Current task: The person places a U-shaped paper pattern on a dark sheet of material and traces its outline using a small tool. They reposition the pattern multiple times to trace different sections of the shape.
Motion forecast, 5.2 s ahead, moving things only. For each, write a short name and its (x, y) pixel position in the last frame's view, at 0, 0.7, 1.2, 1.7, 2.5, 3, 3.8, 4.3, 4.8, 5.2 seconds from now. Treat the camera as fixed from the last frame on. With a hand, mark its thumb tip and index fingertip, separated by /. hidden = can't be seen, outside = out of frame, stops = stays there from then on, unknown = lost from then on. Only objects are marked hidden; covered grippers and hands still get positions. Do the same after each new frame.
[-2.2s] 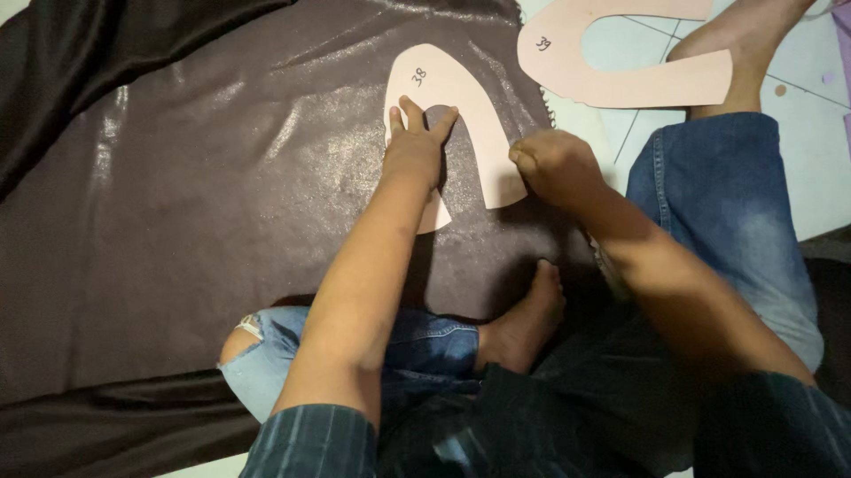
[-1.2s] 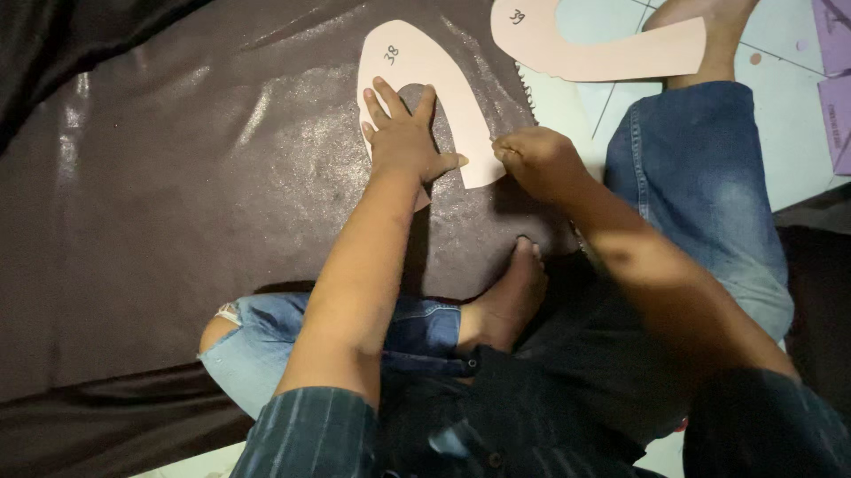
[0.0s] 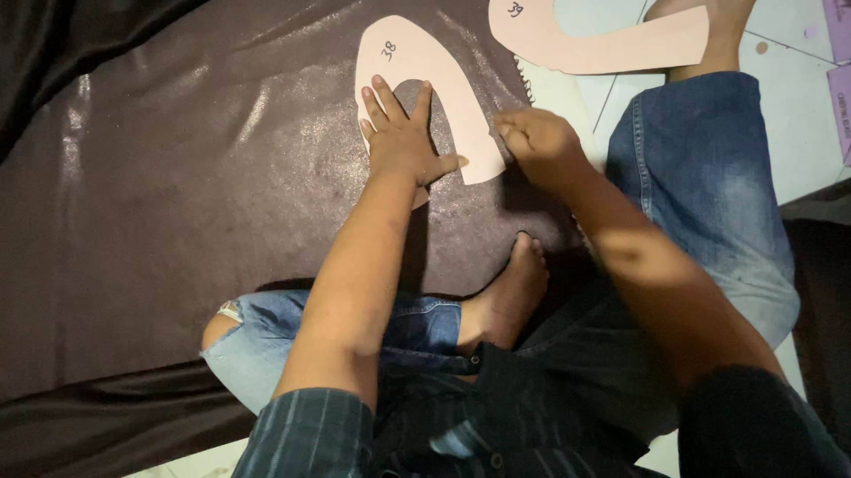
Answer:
small thin tracing tool: (504, 122) (508, 153) (515, 158) (512, 146) (497, 173) (479, 186) (477, 189) (515, 163) (508, 165) (509, 169)
right hand: (508, 129)/(499, 118) (506, 152)/(504, 149) (509, 162)/(512, 160) (505, 151)/(506, 150) (495, 177)/(497, 175) (486, 191)/(493, 199) (481, 195)/(493, 201) (512, 167)/(512, 162) (502, 170)/(502, 164) (505, 175)/(505, 168)

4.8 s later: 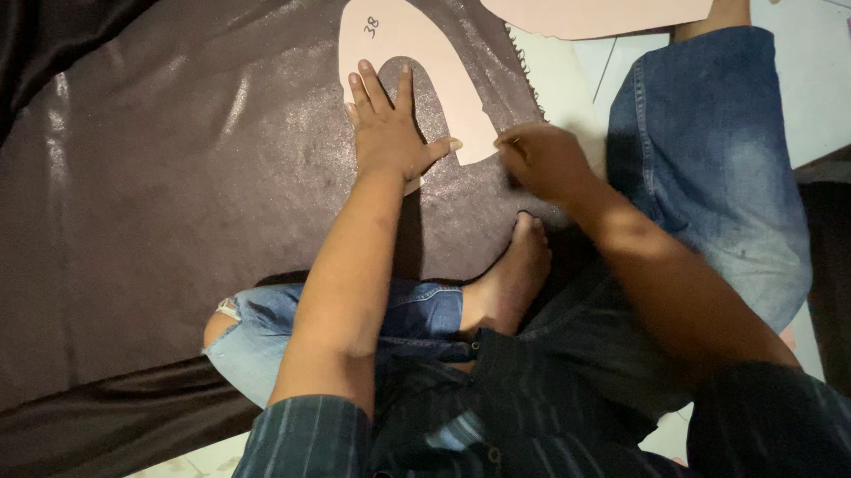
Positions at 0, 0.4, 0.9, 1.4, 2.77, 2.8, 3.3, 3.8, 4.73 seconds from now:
pink U-shaped paper pattern marked 38: (390, 42) (392, 43) (394, 42) (402, 39) (417, 40) (418, 41) stops
small thin tracing tool: (507, 142) (508, 146) (477, 162) (487, 151) (484, 127) (482, 118) (479, 106) (459, 46) (441, 38)
left hand: (460, 149)/(400, 65) (462, 148)/(402, 64) (462, 148)/(406, 62) (403, 154)/(387, 71) (409, 157)/(390, 63) (409, 157)/(391, 63) (412, 159)/(395, 64) stops
right hand: (501, 148)/(501, 141) (504, 152)/(504, 145) (477, 167)/(473, 162) (487, 155)/(482, 150) (479, 123)/(481, 126) (477, 119)/(481, 122) (476, 100)/(480, 101) (456, 36)/(458, 38) (435, 35)/(436, 36)

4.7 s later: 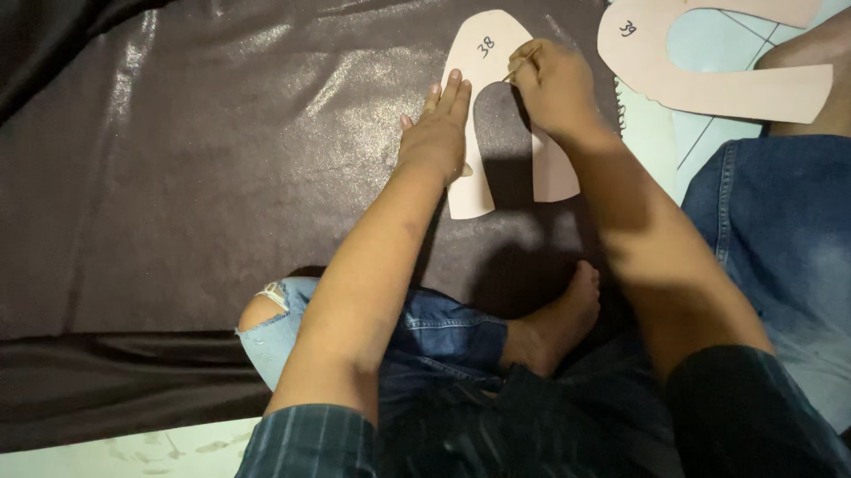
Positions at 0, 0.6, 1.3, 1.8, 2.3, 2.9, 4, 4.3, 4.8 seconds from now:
small thin tracing tool: (519, 66) (483, 97) (497, 82) (487, 137) (498, 204) (501, 194) (477, 97) (498, 162) (502, 188)
left hand: (461, 179)/(468, 80) (460, 179)/(470, 79) (459, 179)/(470, 78) (464, 176)/(467, 79) (464, 176)/(469, 78) (459, 160)/(458, 115) (466, 192)/(458, 112) (469, 189)/(462, 108) (466, 188)/(457, 104)
right hand: (514, 62)/(513, 63) (482, 101)/(480, 96) (498, 82)/(496, 77) (482, 137)/(488, 140) (499, 206)/(490, 199) (495, 195)/(493, 187) (473, 97)/(473, 96) (498, 165)/(497, 166) (502, 191)/(500, 187)

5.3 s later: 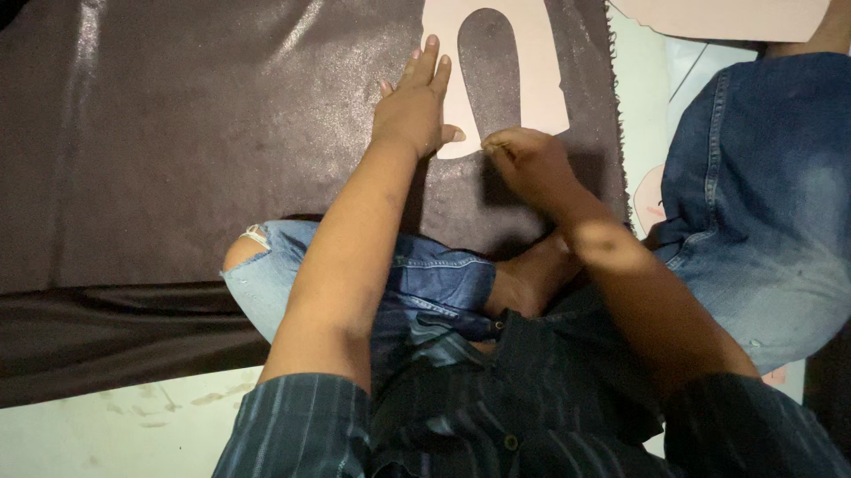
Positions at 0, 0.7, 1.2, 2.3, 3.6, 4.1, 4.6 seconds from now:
small thin tracing tool: (492, 147) (459, 164) (470, 155) (494, 143) (468, 150) (485, 143) (490, 135)
right hand: (490, 150)/(490, 145) (464, 168)/(457, 162) (469, 163)/(465, 155) (493, 145)/(491, 141) (470, 154)/(468, 151) (483, 150)/(480, 145) (487, 137)/(488, 137)

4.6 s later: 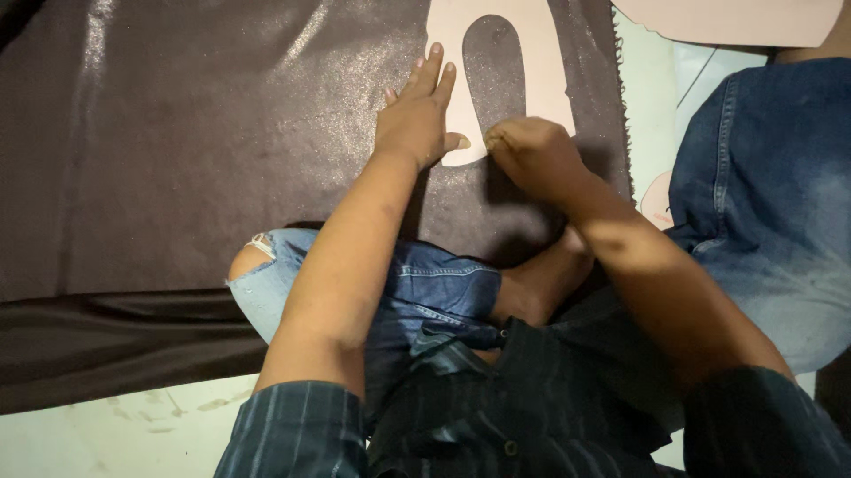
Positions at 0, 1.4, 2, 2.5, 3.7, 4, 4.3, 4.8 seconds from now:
pink U-shaped paper pattern marked 38: (489, 5) outside outside outside (525, 177) stops
small thin tracing tool: (495, 139) (459, 130) (538, 124) (561, 92) (589, 131) (596, 119) stops
left hand: (463, 152)/(451, 64) (532, 166)/(523, 136) (453, 103)/(434, 87) (366, 94)/(353, 72) (458, 142)/(451, 104) (444, 144)/(450, 105) (441, 141)/(450, 105) (458, 143)/(451, 105)
right hand: (491, 142)/(493, 141) (461, 136)/(459, 136) (544, 137)/(534, 111) (564, 95)/(553, 79) (566, 144)/(586, 138) (567, 141)/(589, 118) (571, 135)/(591, 111) (576, 136)/(585, 115)

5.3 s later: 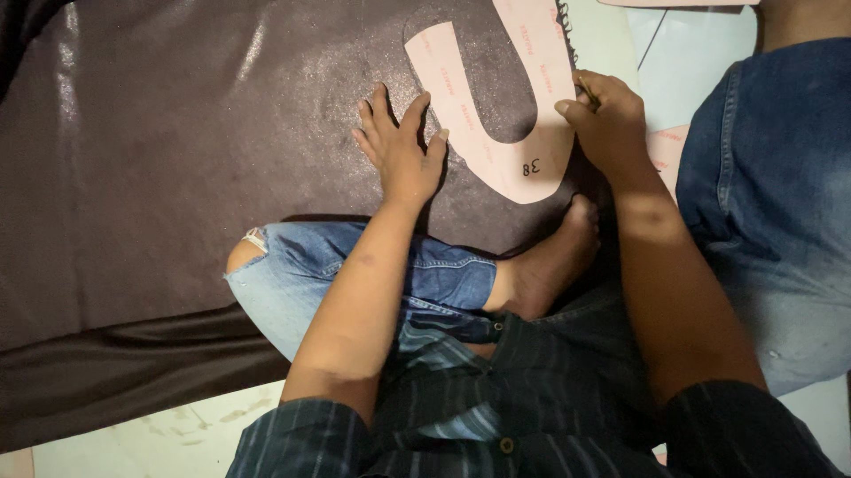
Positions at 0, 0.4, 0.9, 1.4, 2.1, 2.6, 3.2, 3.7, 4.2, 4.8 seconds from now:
pink U-shaped paper pattern marked 38: (516, 154) (514, 151) (511, 147) (507, 149) (512, 158) (507, 164) (499, 168) stops
small thin tracing tool: (584, 89) (582, 87) (578, 79) (574, 82) (583, 88) (578, 101) (563, 98) (583, 35) (566, 34) (546, 32)
left hand: (444, 137)/(426, 99) (442, 135)/(427, 95) (440, 137)/(421, 91) (443, 143)/(416, 90) (448, 153)/(419, 100) (443, 157)/(416, 88) (437, 164)/(402, 85) stops
right hand: (562, 109)/(573, 78) (562, 106)/(570, 75) (556, 99)/(564, 68) (555, 103)/(563, 76) (557, 110)/(573, 82) (553, 112)/(575, 97) (544, 115)/(557, 91) (573, 44)/(576, 27) unknown

